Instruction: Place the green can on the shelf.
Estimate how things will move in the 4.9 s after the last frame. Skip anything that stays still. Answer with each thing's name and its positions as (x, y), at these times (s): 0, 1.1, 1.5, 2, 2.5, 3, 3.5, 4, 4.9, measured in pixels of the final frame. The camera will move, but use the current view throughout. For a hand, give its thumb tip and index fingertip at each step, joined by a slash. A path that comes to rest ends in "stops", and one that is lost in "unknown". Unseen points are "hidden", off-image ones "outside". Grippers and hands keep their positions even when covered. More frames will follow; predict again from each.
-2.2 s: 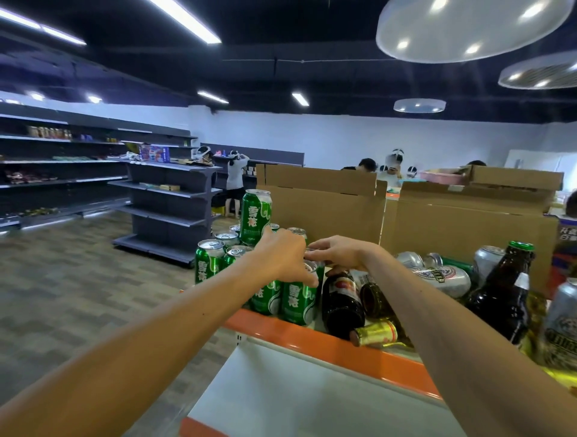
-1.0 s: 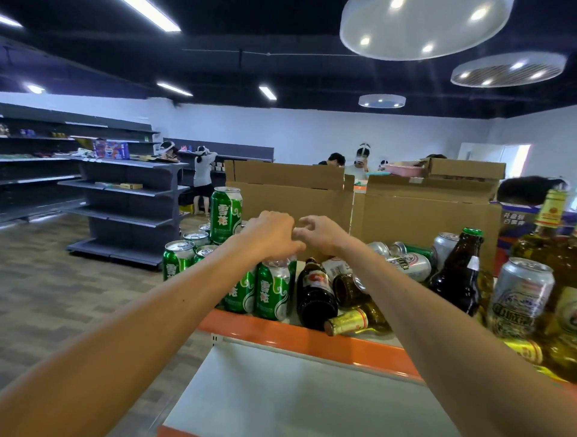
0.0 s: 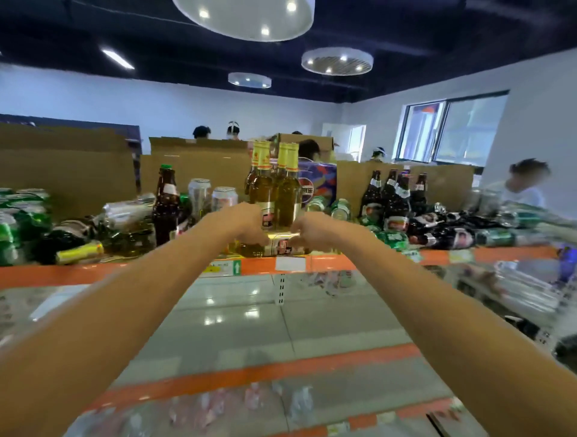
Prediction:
green beer can: (316, 206) (338, 214) (340, 206) (340, 189) (254, 190) (48, 203) (14, 171) (54, 179) (63, 214)
left hand: (271, 241)/(254, 238) (332, 218)/(330, 210) (341, 210)/(337, 197) (356, 201)/(347, 187) (277, 205)/(264, 195) (61, 226)/(47, 200) (18, 185)/(14, 174) (30, 192)/(28, 185) (37, 194)/(28, 201)
right hand: (288, 241)/(294, 240) (352, 221)/(330, 201) (350, 216)/(338, 196) (344, 179)/(342, 174) (265, 161)/(255, 155) (26, 158)/(44, 166) outside (32, 157)/(44, 141) (46, 189)/(60, 181)

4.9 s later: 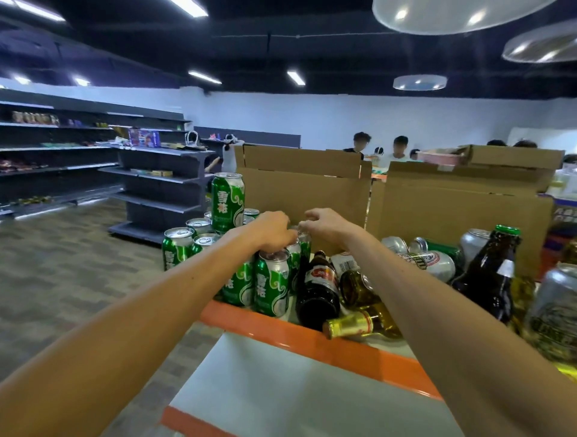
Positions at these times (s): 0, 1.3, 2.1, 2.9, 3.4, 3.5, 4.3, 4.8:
green beer can: hidden outside outside outside outside outside (308, 208) (305, 195)
left hand: (296, 231)/(283, 234) outside outside outside outside outside (332, 219)/(279, 187) (309, 211)/(300, 202)
right hand: (301, 224)/(306, 212) outside outside outside outside outside (300, 169)/(319, 179) (294, 177)/(310, 182)

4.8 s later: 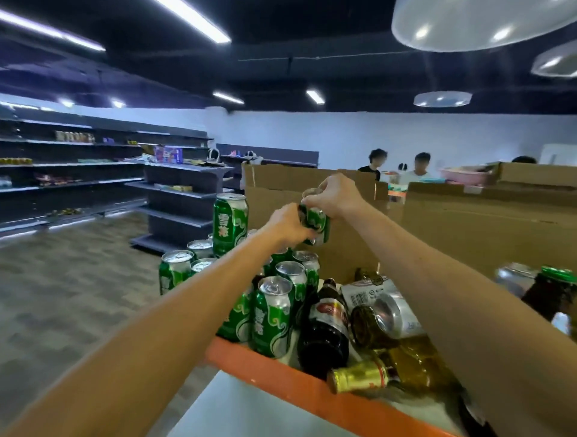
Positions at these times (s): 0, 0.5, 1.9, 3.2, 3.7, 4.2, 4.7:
green beer can: (314, 219) (316, 257) hidden hidden hidden hidden (309, 254)
green beer can: hidden hidden hidden outside outside outside (284, 223)
left hand: (318, 236)/(308, 226) (317, 255)/(294, 254) unknown
right hand: (302, 200)/(318, 205) (304, 246)/(317, 250) unknown

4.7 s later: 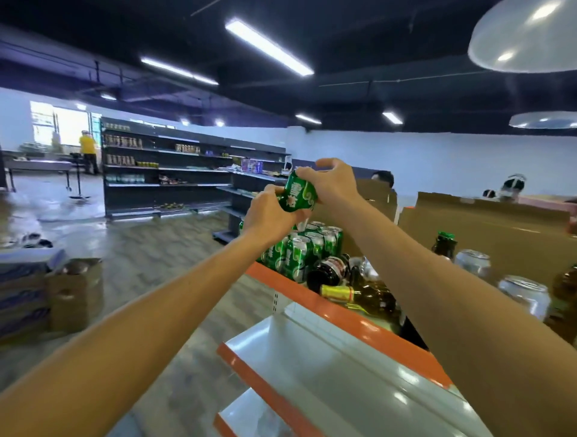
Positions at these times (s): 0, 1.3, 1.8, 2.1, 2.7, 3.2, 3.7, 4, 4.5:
green beer can: (298, 191) (268, 197) stops
left hand: (309, 211)/(284, 193) (270, 208)/(265, 195) (268, 207)/(264, 199) (266, 210)/(264, 206) (292, 190)/(296, 170) (428, 233)/(434, 212) unknown
right hand: (296, 167)/(315, 164) (259, 184)/(267, 178) (258, 184)/(266, 178) (259, 183)/(270, 177) (299, 199)/(313, 192) (433, 232)/(455, 226) unknown

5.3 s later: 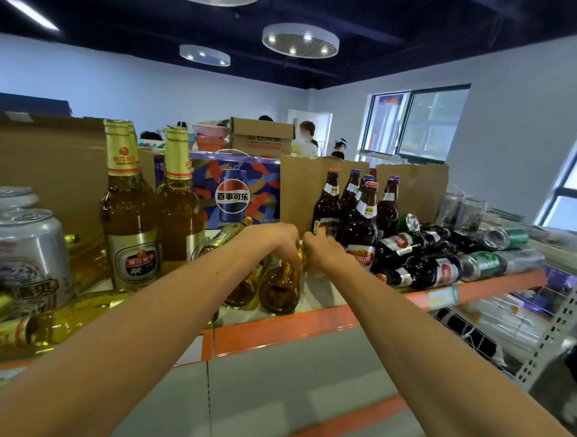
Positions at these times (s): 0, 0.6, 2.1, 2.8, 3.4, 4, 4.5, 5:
green beer can: (302, 252) (307, 223) hidden outside outside outside outside outside
left hand: (303, 266)/(294, 249) (321, 240)/(307, 218) unknown
right hand: (302, 264)/(308, 241) (295, 185)/(316, 175) unknown

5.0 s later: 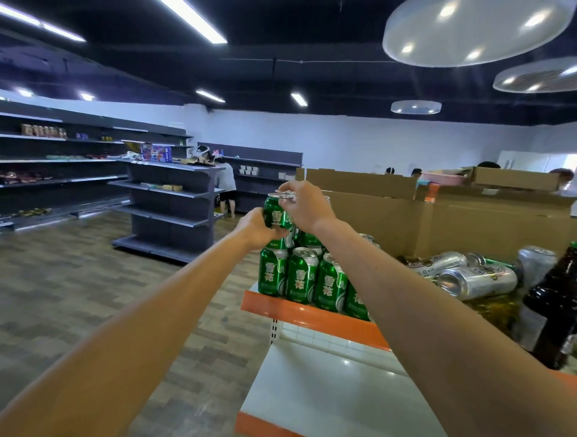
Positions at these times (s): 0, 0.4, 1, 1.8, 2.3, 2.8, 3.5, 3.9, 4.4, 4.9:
green beer can: (491, 263) (491, 263) (491, 263) (491, 263) (500, 262) (465, 206) (433, 194) (383, 196) (338, 218) (315, 227)
left hand: (288, 233)/(279, 223) (337, 197)/(331, 171) (471, 253)/(461, 232) (487, 254)/(477, 241) (495, 262)/(485, 260) (463, 215)/(452, 192) (432, 210)/(417, 180) (385, 216)/(363, 183) (337, 230)/(316, 208) (317, 250)/(302, 227)
right hand: (282, 198)/(281, 190) (357, 205)/(358, 198) (484, 242)/(480, 235) (497, 231)/(495, 227) (507, 244)/(500, 242) (481, 187)/(475, 204) (432, 180)/(435, 189) (379, 171)/(391, 180) (325, 196)/(337, 189) (303, 210)/(313, 201)

